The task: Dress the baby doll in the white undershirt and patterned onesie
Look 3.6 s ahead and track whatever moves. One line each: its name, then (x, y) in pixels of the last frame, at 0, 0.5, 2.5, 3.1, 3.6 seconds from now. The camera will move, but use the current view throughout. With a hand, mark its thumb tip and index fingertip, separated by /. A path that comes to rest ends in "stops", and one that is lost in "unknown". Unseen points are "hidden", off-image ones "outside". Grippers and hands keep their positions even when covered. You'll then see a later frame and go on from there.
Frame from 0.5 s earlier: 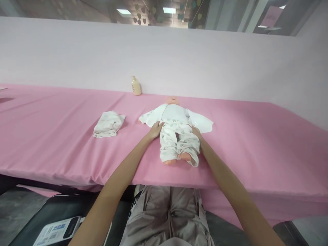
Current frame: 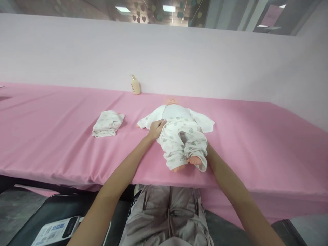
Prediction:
white patterned baby pants: (182, 142) (180, 143) (178, 142) (176, 139) (174, 144)
left hand: (166, 121)/(162, 128) (165, 121)/(160, 127) (162, 117)/(160, 121) (161, 113)/(160, 118) (151, 113)/(151, 112)

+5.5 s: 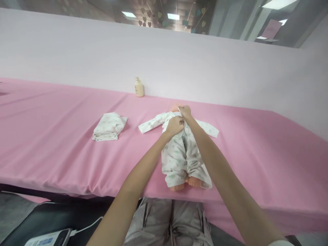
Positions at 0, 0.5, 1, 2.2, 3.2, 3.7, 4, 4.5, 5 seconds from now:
left hand: (182, 121)/(186, 123) (172, 112)/(171, 112) (181, 111)/(182, 114) (183, 111)/(182, 114) (181, 113)/(182, 113) stops
right hand: (180, 106)/(179, 111) (182, 110)/(180, 113) (187, 112)/(184, 114) (185, 114)/(184, 114) (184, 114)/(182, 114) (182, 115)/(182, 116) (182, 115)/(182, 116) (183, 114)/(183, 116) (183, 115)/(181, 114)

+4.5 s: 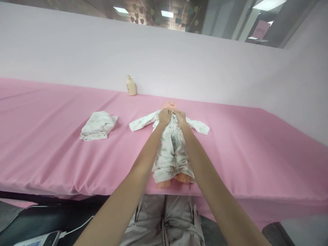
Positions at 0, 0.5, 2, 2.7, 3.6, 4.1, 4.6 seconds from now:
left hand: (170, 110)/(172, 113) (170, 112)/(172, 111) (174, 117)/(175, 116) (171, 116)/(172, 114) stops
right hand: (173, 112)/(174, 114) (174, 112)/(172, 112) (179, 118)/(176, 116) (174, 118)/(172, 118) stops

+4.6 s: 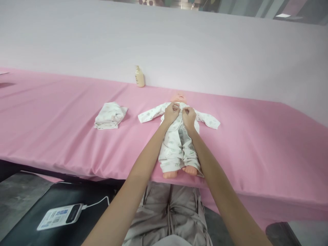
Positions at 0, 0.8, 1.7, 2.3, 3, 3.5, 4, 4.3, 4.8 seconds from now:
left hand: (179, 110)/(179, 107) (179, 110)/(180, 108) (181, 129)/(178, 128) (178, 118)/(181, 120) stops
right hand: (184, 110)/(183, 111) (184, 110)/(184, 111) (185, 117)/(187, 117) (185, 120)/(184, 120) (186, 121)/(183, 120) (183, 121)/(181, 121) (184, 120)/(181, 121) (183, 120)/(181, 121) (180, 120)/(180, 121)

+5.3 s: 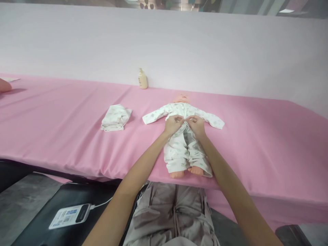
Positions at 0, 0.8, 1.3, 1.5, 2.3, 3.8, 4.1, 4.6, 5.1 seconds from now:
left hand: (185, 121)/(185, 120) (170, 126)/(171, 121) (169, 117)/(173, 118) (167, 115)/(169, 123) (180, 119)/(180, 111) (185, 105)/(185, 106) (183, 107)/(186, 108) (184, 112)/(185, 113) (185, 111)/(186, 113)
right hand: (187, 119)/(187, 120) (199, 127)/(197, 123) (205, 126)/(203, 124) (206, 125)/(204, 123) (189, 122)/(186, 122) (189, 109)/(188, 106) (190, 114)/(189, 110) (188, 114)/(187, 114) (186, 116)/(184, 114)

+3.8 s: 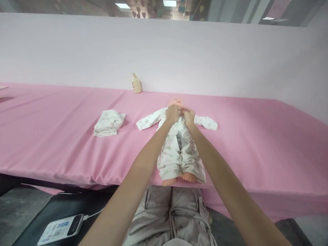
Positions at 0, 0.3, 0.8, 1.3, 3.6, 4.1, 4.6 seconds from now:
left hand: (178, 108)/(178, 109) (175, 110)/(178, 110) (176, 114)/(177, 116) (177, 113)/(178, 115) (179, 122)/(176, 124) (177, 123)/(176, 125) (176, 123)/(176, 126)
right hand: (181, 111)/(180, 108) (182, 116)/(181, 112) (181, 116)/(179, 116) (179, 118)/(177, 116) unknown

